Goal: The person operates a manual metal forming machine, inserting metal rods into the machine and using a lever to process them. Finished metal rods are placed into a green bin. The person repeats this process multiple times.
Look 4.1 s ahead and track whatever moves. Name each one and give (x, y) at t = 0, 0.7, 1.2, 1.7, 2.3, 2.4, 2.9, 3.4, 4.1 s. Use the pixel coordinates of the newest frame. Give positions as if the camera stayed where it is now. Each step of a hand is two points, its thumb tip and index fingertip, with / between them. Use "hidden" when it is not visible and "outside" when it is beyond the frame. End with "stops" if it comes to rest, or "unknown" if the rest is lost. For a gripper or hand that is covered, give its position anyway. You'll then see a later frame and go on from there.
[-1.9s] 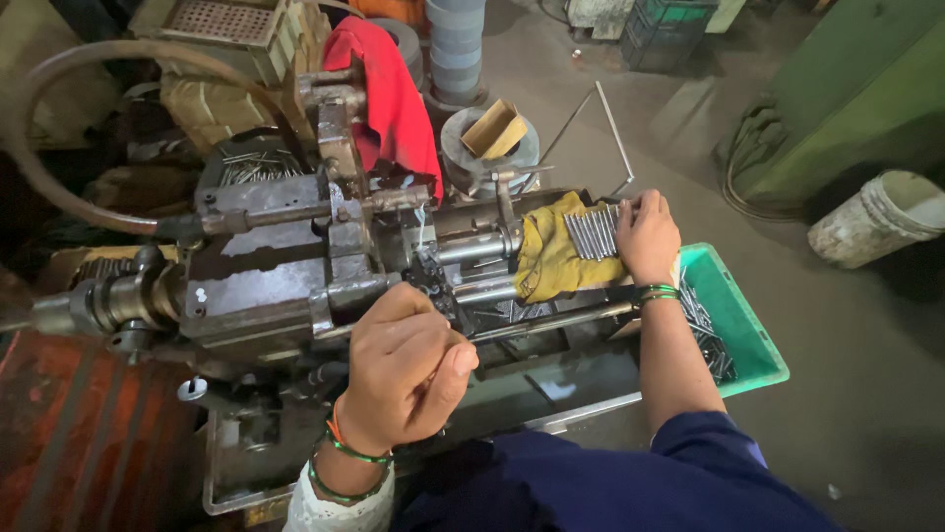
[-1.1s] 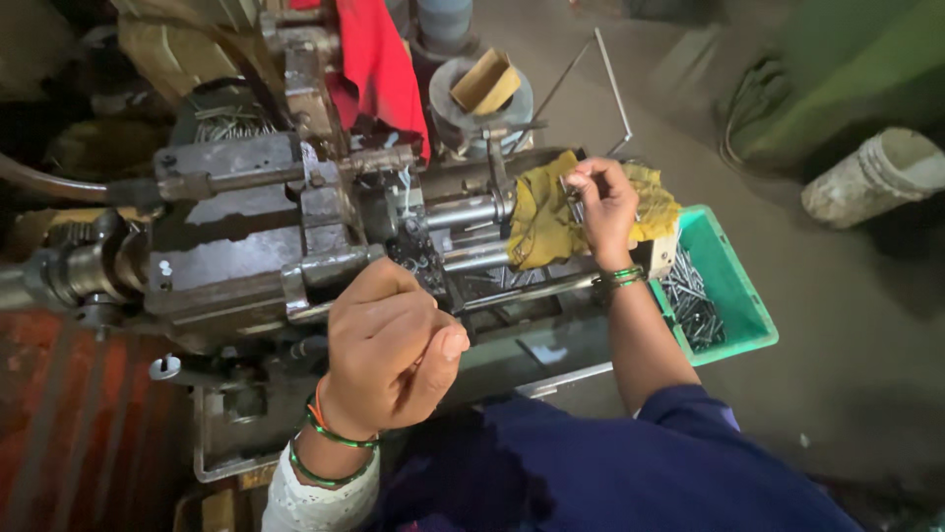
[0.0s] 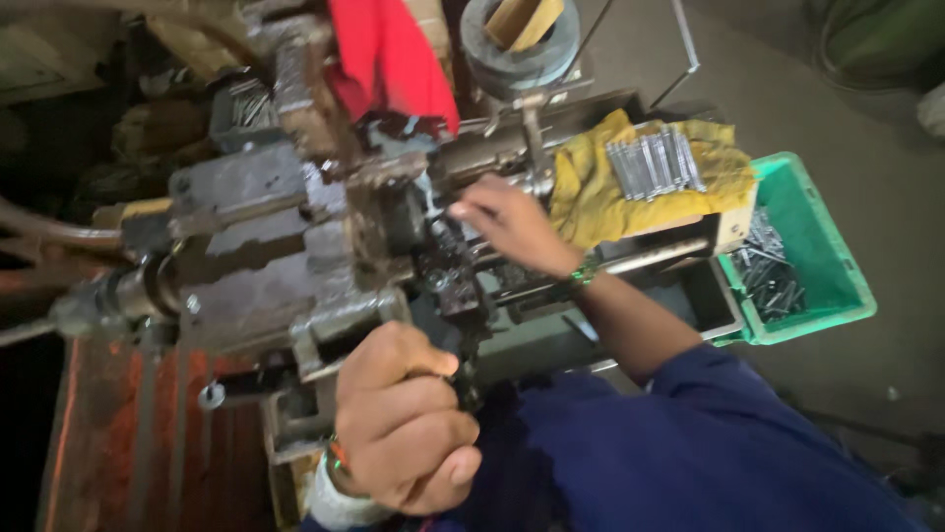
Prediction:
machine hand lever: (455, 384) (429, 355) (431, 387) (464, 389) stops
short steel rod: hidden hidden hidden (447, 205) (432, 215) stops
left hand: (483, 447)/(468, 423) (413, 380)/(416, 367) (424, 435)/(429, 421) (478, 460)/(471, 425) (474, 463)/(467, 429) (474, 463)/(467, 429) (478, 457)/(471, 424) stops
right hand: (457, 213)/(465, 211) (422, 207)/(418, 206) (485, 183)/(482, 185) (482, 192)/(467, 189) (472, 212)/(437, 194) (465, 219)/(430, 197) (469, 221)/(433, 201) stops

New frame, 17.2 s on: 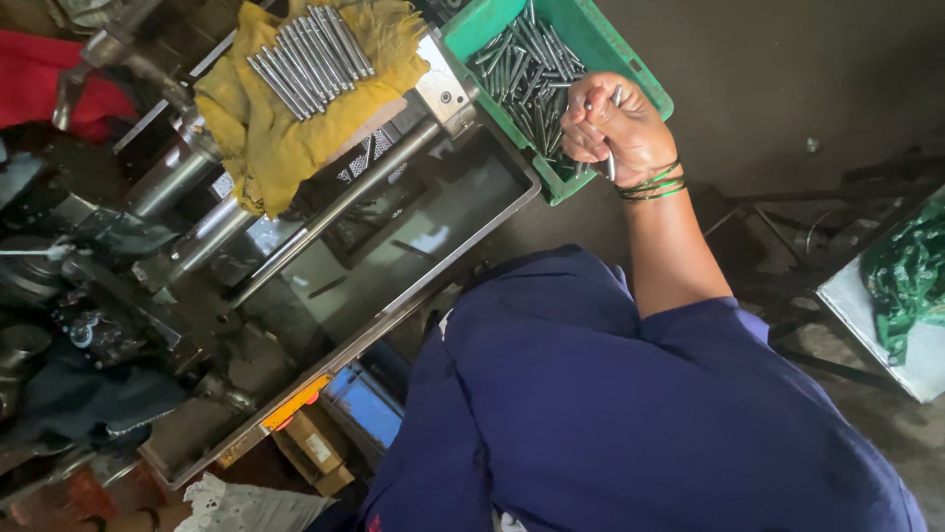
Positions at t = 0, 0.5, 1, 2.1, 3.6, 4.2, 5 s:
short steel rod: (611, 136) (634, 98) hidden hidden hidden hidden hidden
short steel rod: hidden hidden hidden (65, 250) (42, 257) hidden hidden
right hand: (596, 98)/(583, 116) (626, 9)/(632, 7) (230, 49)/(214, 22) (57, 247)/(93, 234) (63, 257)/(55, 232) (210, 114)/(190, 88) (272, 93)/(266, 81)

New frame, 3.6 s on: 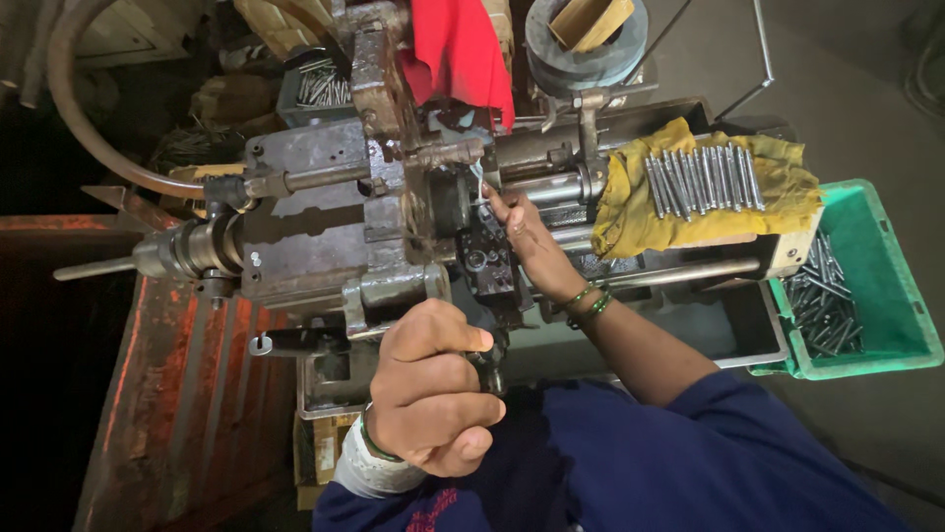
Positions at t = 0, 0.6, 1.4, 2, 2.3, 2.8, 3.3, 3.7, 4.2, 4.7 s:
machine hand lever: (484, 364) (474, 360) hidden hidden hidden hidden hidden (440, 363) (440, 359) (424, 326)
short steel rod: hidden hidden hidden (572, 169) (551, 188) (555, 177) (558, 184) stops
left hand: (496, 429)/(496, 402) (480, 426)/(484, 394) (524, 422)/(479, 415) (521, 406)/(485, 391) (516, 417)/(480, 401) (513, 418)/(469, 411) (507, 422)/(464, 417) (504, 428)/(462, 419) (508, 428)/(462, 415) (494, 392)/(500, 364)
right hand: (512, 214)/(485, 190) (654, 179)/(663, 158) (673, 184)/(678, 175) (572, 184)/(573, 168) (552, 198)/(551, 189) (560, 182)/(555, 172) (564, 190)/(556, 179) stops

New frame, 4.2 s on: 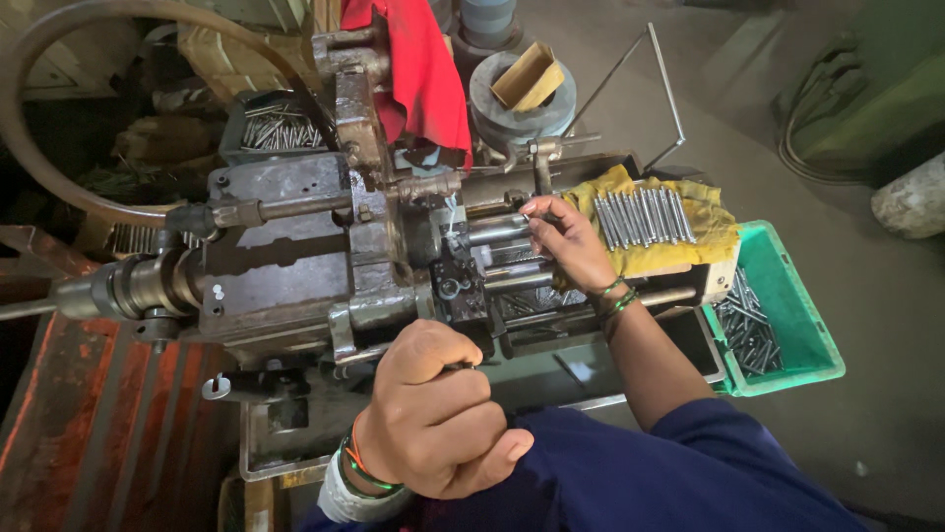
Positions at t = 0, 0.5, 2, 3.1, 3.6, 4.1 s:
machine hand lever: (458, 366) (447, 331) (438, 349) (440, 349) (441, 352) (433, 357)
left hand: (531, 430)/(481, 423) (520, 393)/(524, 365) (526, 409)/(500, 409) (529, 407)/(498, 406) (530, 408)/(500, 407) (522, 418)/(491, 417)

